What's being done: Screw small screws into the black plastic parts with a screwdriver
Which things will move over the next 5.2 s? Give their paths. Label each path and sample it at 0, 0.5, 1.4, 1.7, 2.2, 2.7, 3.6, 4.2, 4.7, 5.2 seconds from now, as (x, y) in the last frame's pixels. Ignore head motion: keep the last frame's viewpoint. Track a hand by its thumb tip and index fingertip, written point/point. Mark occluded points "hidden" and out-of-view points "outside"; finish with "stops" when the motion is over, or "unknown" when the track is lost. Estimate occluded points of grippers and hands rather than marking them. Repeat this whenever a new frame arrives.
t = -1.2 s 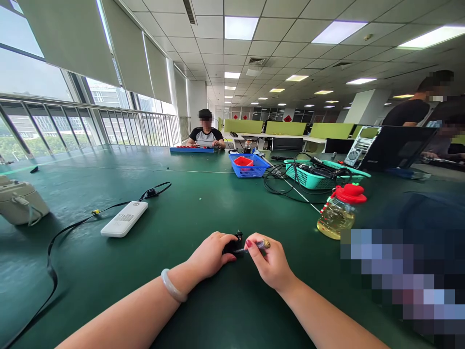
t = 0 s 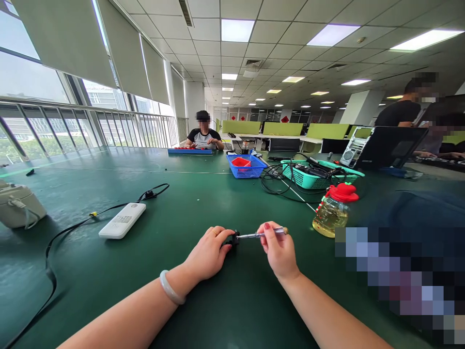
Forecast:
small silver screwdriver: (262, 234) (259, 230) (256, 229) (249, 236) (257, 233) (256, 237) (251, 241) (247, 243) stops
black plastic part: (230, 240) (229, 248) (224, 249) (224, 250) (226, 255) (167, 266) (93, 260) hidden hidden (87, 258)
black plastic part: (237, 235) (237, 235) (237, 235) (229, 243) hidden hidden (110, 248) stops
left hand: (228, 245)/(235, 234) (218, 244)/(221, 241) (228, 253)/(228, 246) (231, 256)/(233, 234) (232, 258)/(237, 255) (176, 266)/(180, 266) (110, 237)/(106, 232) (106, 237)/(107, 231) (107, 240)/(106, 237) (100, 255)/(95, 235)
right hand: (263, 224)/(256, 237) (262, 221)/(256, 232) (257, 221)/(252, 230) (251, 227)/(247, 238) (261, 224)/(255, 236) (256, 230)/(251, 240) (248, 236)/(246, 245) (244, 239)/(242, 249) stops

